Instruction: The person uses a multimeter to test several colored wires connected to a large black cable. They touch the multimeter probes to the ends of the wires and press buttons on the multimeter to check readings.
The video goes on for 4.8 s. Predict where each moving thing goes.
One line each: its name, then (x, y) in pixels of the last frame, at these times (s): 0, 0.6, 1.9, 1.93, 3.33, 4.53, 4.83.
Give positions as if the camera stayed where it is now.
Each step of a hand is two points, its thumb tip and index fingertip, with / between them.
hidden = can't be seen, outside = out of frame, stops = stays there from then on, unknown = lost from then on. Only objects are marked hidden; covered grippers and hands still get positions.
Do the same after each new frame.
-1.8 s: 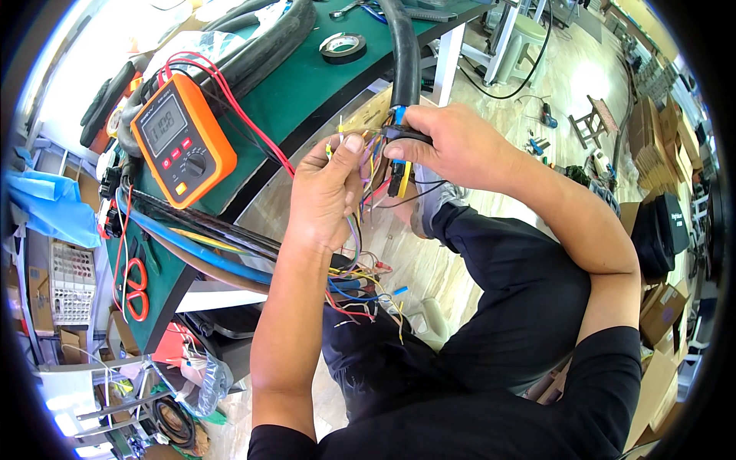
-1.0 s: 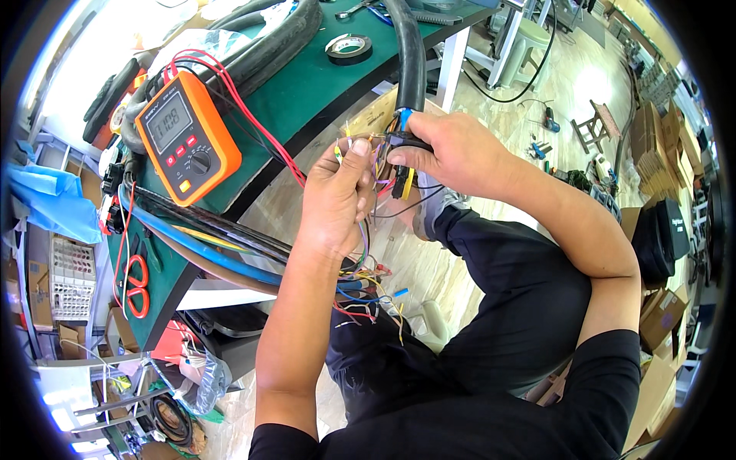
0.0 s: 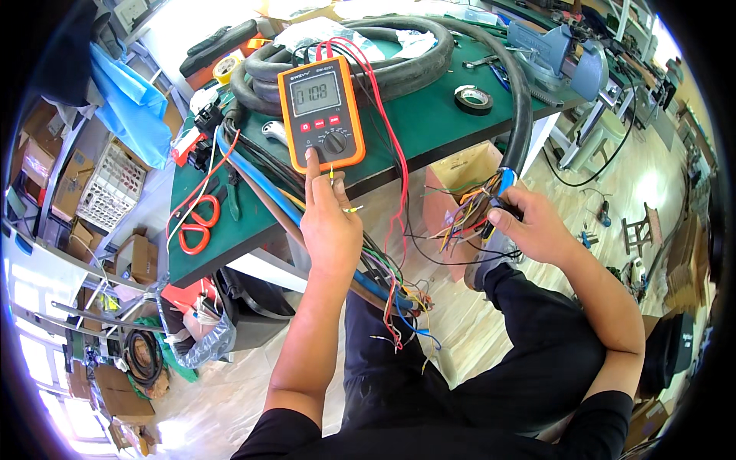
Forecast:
left hand: (333, 181)/(318, 152) (331, 183)/(314, 153) (341, 191)/(335, 179) (341, 190)/(336, 182) (341, 190)/(334, 179) (340, 190)/(331, 173) (338, 189)/(327, 160)
right hand: (490, 213)/(497, 214) (480, 219)/(485, 222) (478, 207)/(473, 213) (479, 206)/(474, 212) (482, 211)/(482, 222) unknown

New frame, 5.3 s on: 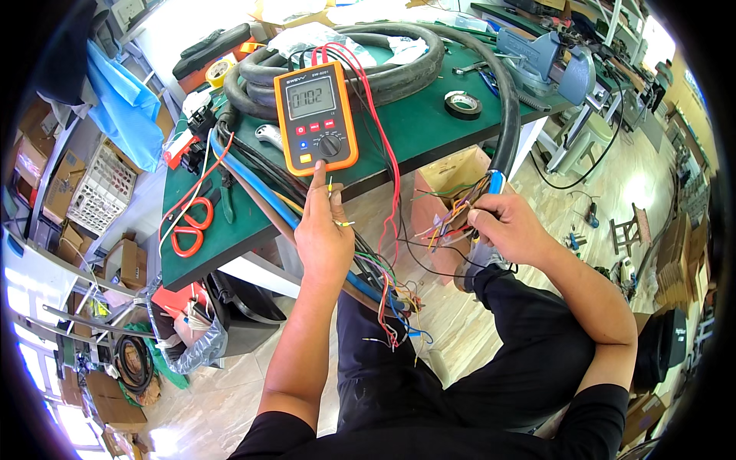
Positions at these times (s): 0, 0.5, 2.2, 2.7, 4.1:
left hand: (335, 193)/(328, 181) (333, 192)/(321, 164) (335, 194)/(331, 191) (335, 194)/(331, 187) (333, 192)/(319, 164)

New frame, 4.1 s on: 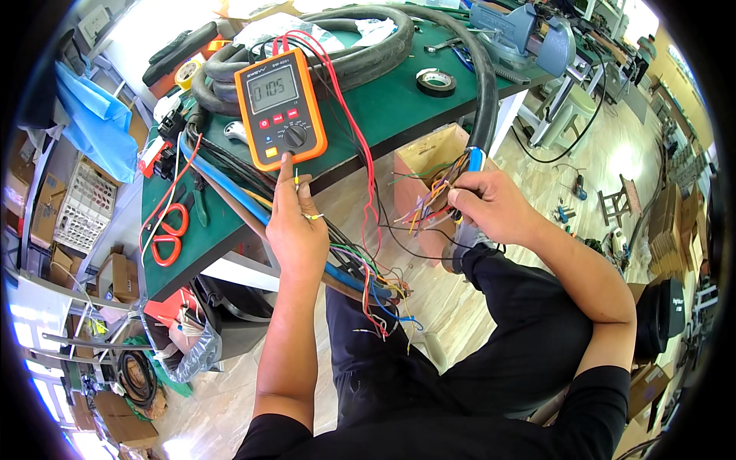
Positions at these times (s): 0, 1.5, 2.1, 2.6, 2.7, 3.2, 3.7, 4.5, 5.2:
black test lead with alligator clip: (469, 191) (470, 191) (469, 192) (468, 191) (467, 194) (458, 199) (466, 192) (458, 207) (459, 201)
bunch of thin colored wires with yellow ferrules: (306, 204) (306, 203) (305, 204) (311, 218) (354, 229) (412, 201) (371, 199) (403, 289) (397, 292)
left hand: (304, 184)/(286, 156) (303, 184)/(287, 155) (300, 184)/(288, 155) (310, 193)/(304, 171) (358, 201)/(361, 192) (429, 196)/(429, 193) (394, 188)/(398, 189) (421, 306)/(419, 297) (392, 287)/(388, 281)
right hand: (453, 194)/(454, 209) (455, 195)/(457, 210) (454, 194)/(458, 210) (453, 197)/(447, 205) (449, 197)/(442, 201) (447, 204)/(444, 200) (447, 197)/(453, 195) (451, 221)/(456, 223) (454, 220)/(452, 213)

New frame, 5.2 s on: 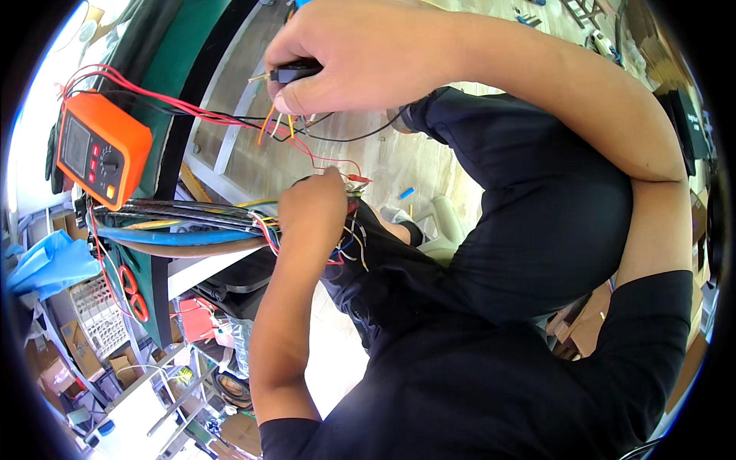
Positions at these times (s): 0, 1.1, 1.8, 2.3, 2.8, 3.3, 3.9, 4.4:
black test lead with alligator clip: (296, 71) (317, 53) (311, 133) (307, 59) (275, 85) (287, 116) (289, 78) (306, 67)
red test lead with alligator clip: (357, 179) (358, 140) (318, 147) (310, 52) (284, 67) (310, 113) (299, 74) (310, 57)
bunch of thin colored wires with yellow ferrules: (344, 197) (293, 195) (155, 262) (186, 237) (223, 205) (238, 164) (245, 115) (236, 153)
left hand: (334, 195)/(328, 190) (300, 172)/(290, 181) (139, 231)/(170, 215) (179, 212)/(210, 196) (154, 204)/(248, 123) (179, 192)/(289, 98) (230, 133)/(292, 120) (228, 164)/(268, 163)
right hand: (291, 104)/(308, 88) (303, 84)/(315, 80) (292, 189)/(324, 168) (281, 100)/(306, 96) (234, 153)/(232, 131) (274, 188)/(238, 167) (257, 145)/(256, 133) (269, 131)/(266, 117)

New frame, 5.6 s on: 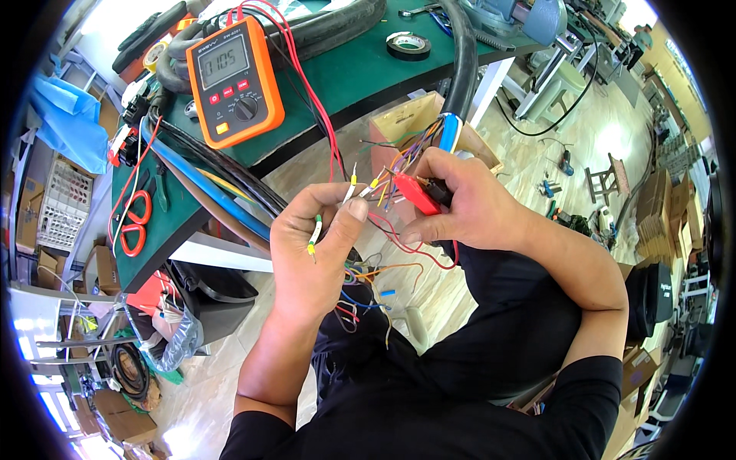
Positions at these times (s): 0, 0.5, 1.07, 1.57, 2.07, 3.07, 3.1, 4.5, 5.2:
black test lead with alligator clip: (437, 191) (438, 197) (439, 198) (456, 159) (446, 159) (455, 164) stops
red test lead with alligator clip: (416, 193) (414, 190) (404, 200) (398, 283) (398, 283) (402, 274) (396, 265) (404, 271) (381, 265)
bunch of thin colored wires with yellow ferrules: (342, 204) (344, 202) (323, 208) (343, 252) (314, 234) (333, 193) (334, 194) (353, 193) (335, 196)
left hand: (358, 204)/(360, 196) (360, 201)/(362, 195) (346, 200)/(355, 198) (357, 248)/(361, 252) (339, 220)/(342, 219) (353, 191)/(324, 190) (353, 193)/(324, 190) (365, 195)/(352, 187) (342, 195)/(328, 185)
right hand: (403, 242)/(417, 190) (406, 232)/(418, 196) (411, 230)/(411, 192) (425, 168)/(431, 175) (417, 171)/(424, 177) (429, 171)/(428, 181) stops

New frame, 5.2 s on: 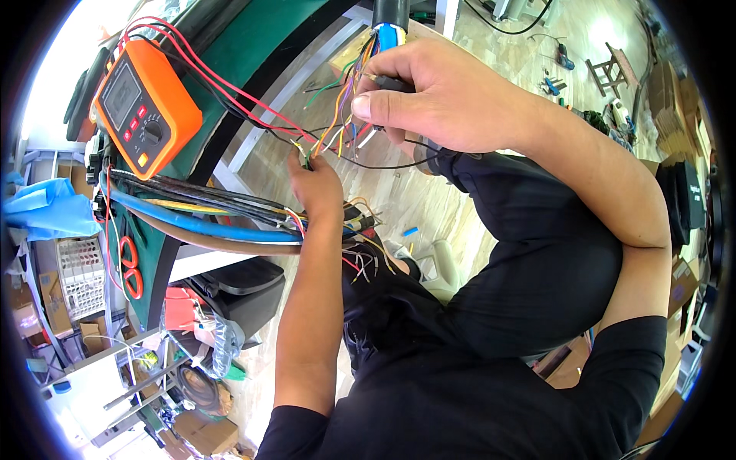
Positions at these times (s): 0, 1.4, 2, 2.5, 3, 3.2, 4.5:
black test lead with alligator clip: (393, 85) (355, 187) (349, 62) (349, 29) (356, 172) (348, 106) (351, 101)
red test lead with alligator clip: (375, 219) (277, 185) (354, 149) (330, 137) (274, 176) (325, 240) (418, 242)
bunch of thin colored wires with yellow ferrules: (306, 159) (191, 205) (381, 219) (332, 205) (156, 197) (212, 184) (396, 254)
left hand: (312, 156)/(297, 150) (188, 187)/(229, 175) (395, 215)/(398, 204) (350, 184)/(361, 187) (153, 157)/(185, 125) (225, 159)/(265, 131) (415, 257)/(403, 233)
right hand: (360, 107)/(372, 120) (333, 231)/(331, 205) outside/(282, 46) (266, 61)/(304, 88) (334, 216)/(336, 204) (308, 147)/(323, 155) (300, 139)/(311, 147)

